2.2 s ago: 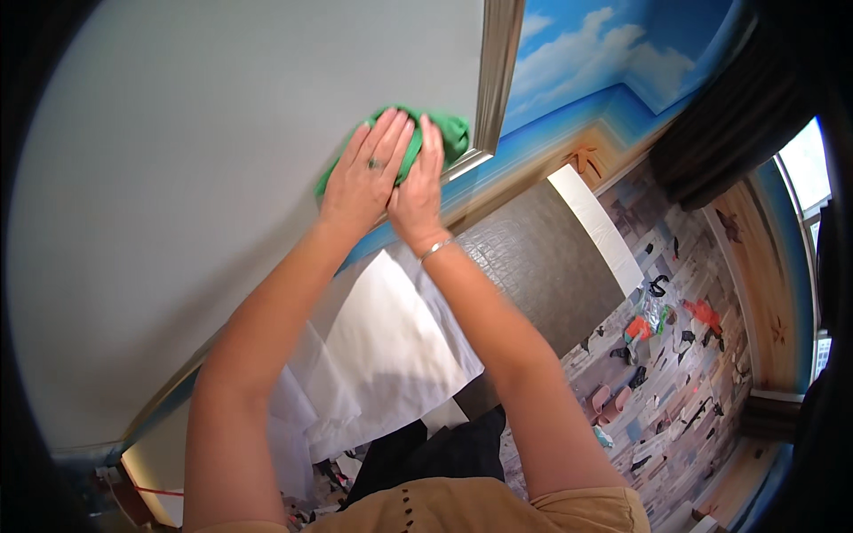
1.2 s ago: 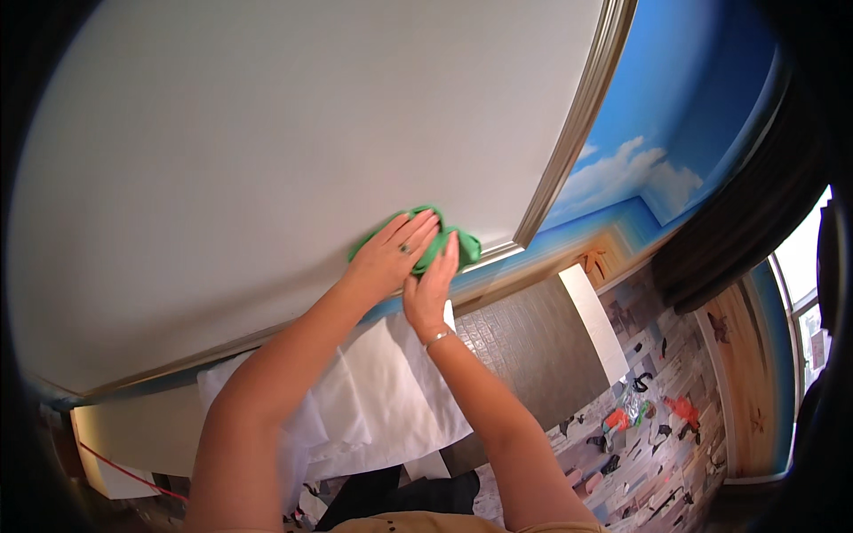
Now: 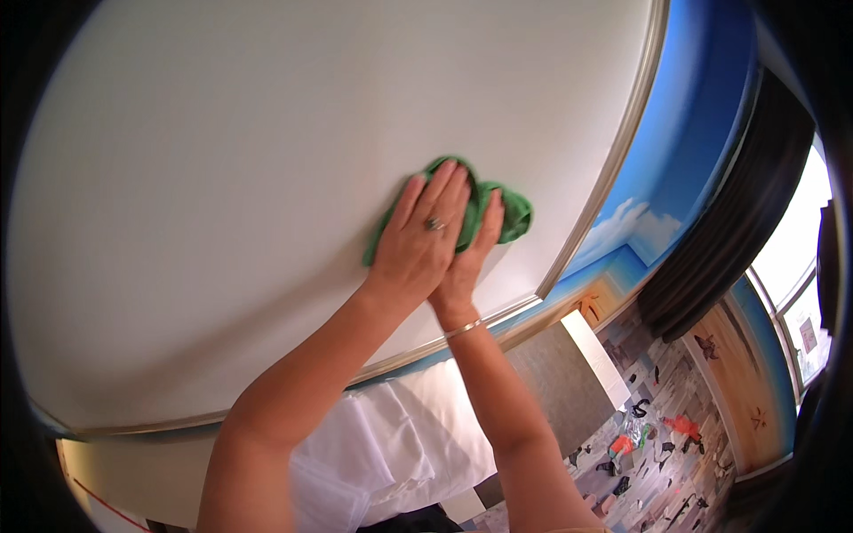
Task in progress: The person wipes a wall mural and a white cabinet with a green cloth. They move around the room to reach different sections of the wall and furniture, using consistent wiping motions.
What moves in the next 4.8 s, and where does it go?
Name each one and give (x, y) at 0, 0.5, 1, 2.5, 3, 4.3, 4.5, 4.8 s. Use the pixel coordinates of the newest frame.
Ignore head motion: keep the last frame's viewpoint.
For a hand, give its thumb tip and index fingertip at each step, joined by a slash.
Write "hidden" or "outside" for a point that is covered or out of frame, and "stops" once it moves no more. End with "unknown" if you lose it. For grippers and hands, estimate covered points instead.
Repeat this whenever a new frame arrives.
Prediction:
green cleaning cloth: (456, 208) (516, 135) (537, 105) (353, 259) (410, 270) (417, 333) (405, 321) (433, 329)
left hand: (445, 220)/(454, 182) (496, 149)/(513, 113) (515, 123)/(539, 86) (344, 274)/(350, 232) (395, 278)/(410, 249) (414, 337)/(431, 318) (397, 331)/(414, 310) (427, 335)/(446, 318)
right hand: (430, 225)/(473, 189) (489, 156)/(523, 120) (514, 127)/(547, 91) (358, 280)/(375, 236) (396, 291)/(421, 256) (411, 348)/(437, 325) (406, 342)/(423, 314) (425, 337)/(447, 323)

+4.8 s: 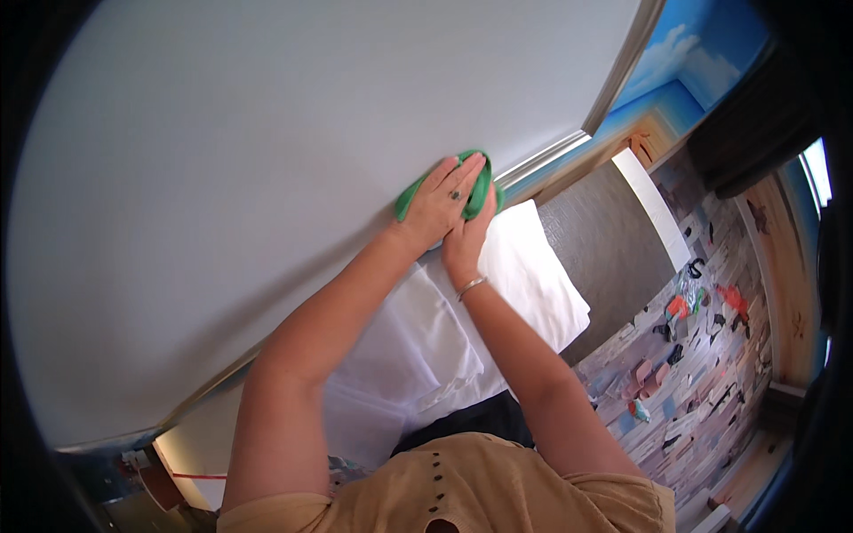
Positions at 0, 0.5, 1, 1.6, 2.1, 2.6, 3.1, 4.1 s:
green cleaning cloth: (460, 188) (361, 169) (298, 207) (246, 174) (215, 117) outside hidden (116, 227)
left hand: (453, 197)/(473, 172) (348, 193)/(357, 151) (293, 221)/(289, 182) (256, 184)/(233, 135) (224, 129)/(196, 67) (200, 26)/outside unknown
right hand: (451, 199)/(476, 177) (386, 206)/(379, 168) (342, 229)/(315, 201) (282, 210)/(258, 164) (247, 141)/(221, 63) unknown

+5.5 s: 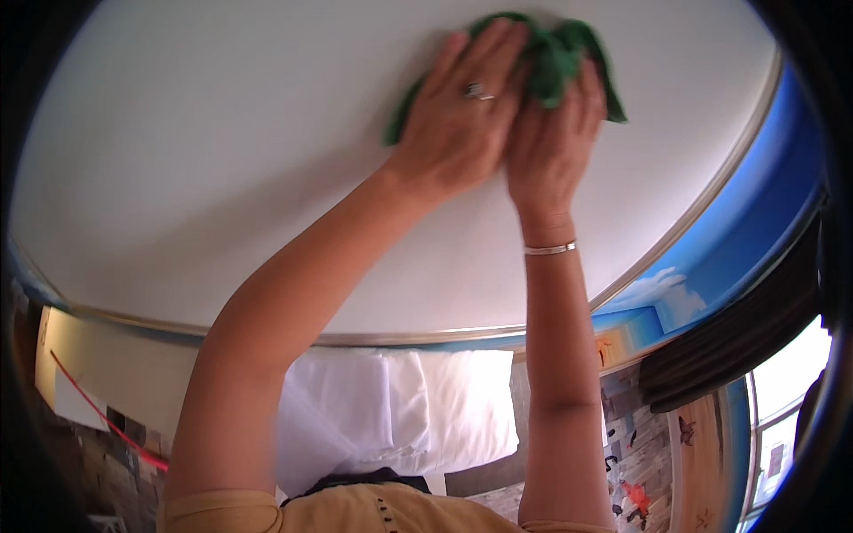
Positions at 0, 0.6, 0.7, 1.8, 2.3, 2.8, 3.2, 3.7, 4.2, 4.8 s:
green cleaning cloth: (520, 69) (355, 157) (376, 158) (356, 270) (345, 308) (366, 329) (370, 265) (300, 324) (312, 238) (331, 179)
left hand: (508, 116)/(516, 72) (363, 197)/(347, 154) (380, 200)/(373, 160) (335, 285)/(347, 269) (330, 316)/(347, 307) (366, 337)/(383, 330) (344, 278)/(356, 258) (286, 337)/(280, 321) (317, 261)/(314, 237) (333, 208)/(339, 167)
right hand: (524, 103)/(549, 67) (358, 194)/(364, 156) (377, 190)/(393, 154) (344, 284)/(359, 267) (340, 321)/(360, 306) (362, 336)/(378, 328) (354, 283)/(365, 263) (320, 315)/(309, 291) (332, 249)/(320, 228) (340, 191)/(359, 163)

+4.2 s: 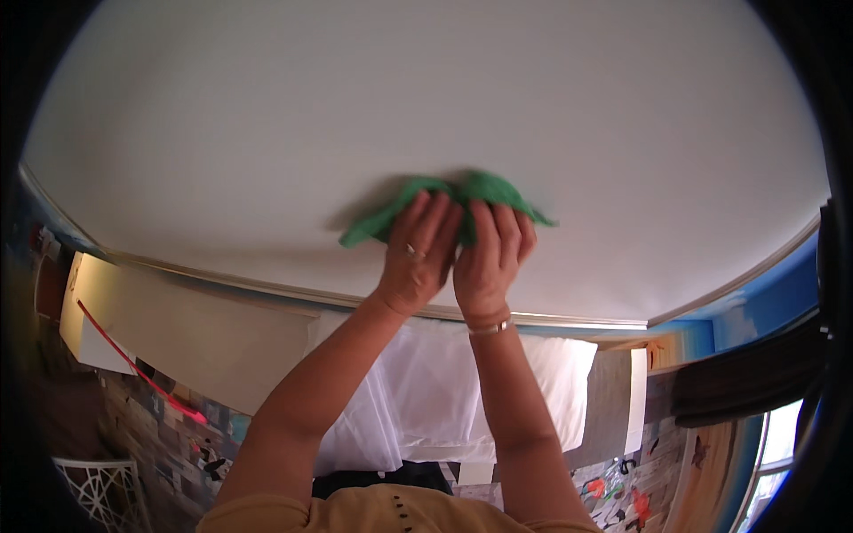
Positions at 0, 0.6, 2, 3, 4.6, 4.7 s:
green cleaning cloth: (450, 208) (511, 146) (455, 106) outside (318, 172) (337, 164)
left hand: (446, 234)/(454, 208) (499, 180)/(524, 134) (466, 149)/(494, 95) (265, 17)/outside (314, 190)/(327, 157) (330, 180)/(345, 144)
right hand: (474, 225)/(472, 200) (521, 163)/(563, 138) (471, 139)/(527, 106) (301, 6)/outside (336, 204)/(346, 169) (351, 192)/(367, 157)

